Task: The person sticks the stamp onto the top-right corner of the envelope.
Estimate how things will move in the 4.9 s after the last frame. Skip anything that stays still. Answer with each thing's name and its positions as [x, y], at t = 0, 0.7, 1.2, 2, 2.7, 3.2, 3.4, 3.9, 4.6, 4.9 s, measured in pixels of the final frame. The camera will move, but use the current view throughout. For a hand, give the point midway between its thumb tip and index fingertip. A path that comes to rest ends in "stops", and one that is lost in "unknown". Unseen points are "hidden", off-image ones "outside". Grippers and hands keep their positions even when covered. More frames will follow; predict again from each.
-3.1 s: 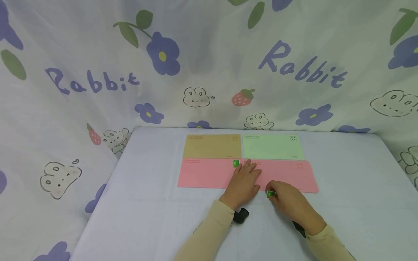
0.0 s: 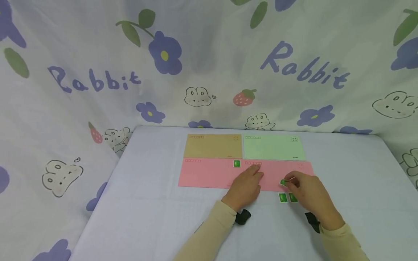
green postage stamp: [284, 182] [290, 177] [293, 176] [295, 171] [304, 166] stops
right hand: [280, 184] [287, 177] [290, 175] [294, 172] [303, 166] [302, 165] [300, 164] [300, 165] stops

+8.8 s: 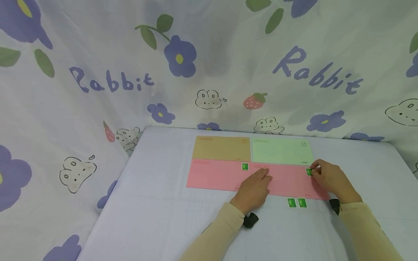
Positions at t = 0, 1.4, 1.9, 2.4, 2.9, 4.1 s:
left hand: [264, 186] [264, 186] [267, 185] [265, 180] [258, 172] [230, 156]
right hand: [308, 173] [309, 174] [309, 175] [305, 177] [303, 179] [292, 186]

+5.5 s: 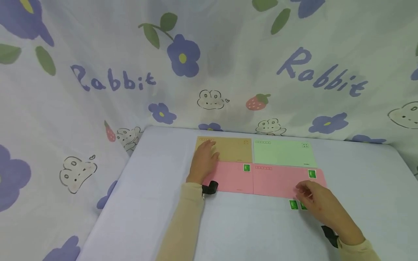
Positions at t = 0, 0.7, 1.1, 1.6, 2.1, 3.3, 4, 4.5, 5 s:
right hand: [291, 192] [288, 202] [289, 204] [289, 205] [289, 206] [289, 207] [289, 210] [287, 206] [288, 204]

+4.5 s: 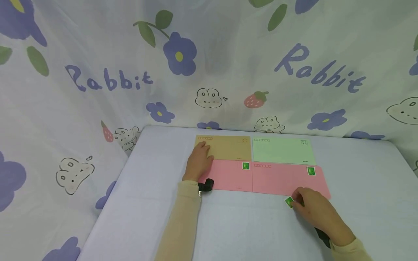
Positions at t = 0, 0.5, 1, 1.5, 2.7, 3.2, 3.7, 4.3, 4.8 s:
green postage stamp: [290, 202] [289, 201] [290, 196] [289, 195] [283, 187] [283, 179] [277, 170] [272, 162] [269, 157]
right hand: [287, 204] [287, 202] [288, 197] [288, 196] [283, 188] [283, 180] [276, 173] [269, 164] [268, 159]

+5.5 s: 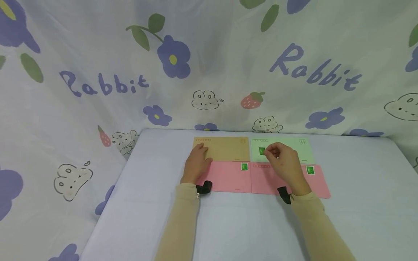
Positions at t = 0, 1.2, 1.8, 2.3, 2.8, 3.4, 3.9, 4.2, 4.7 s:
green postage stamp: [263, 151] [255, 144] [252, 141] [248, 137] [246, 137] [244, 137] stops
right hand: [260, 152] [252, 145] [248, 142] [245, 137] [243, 137] [241, 137] stops

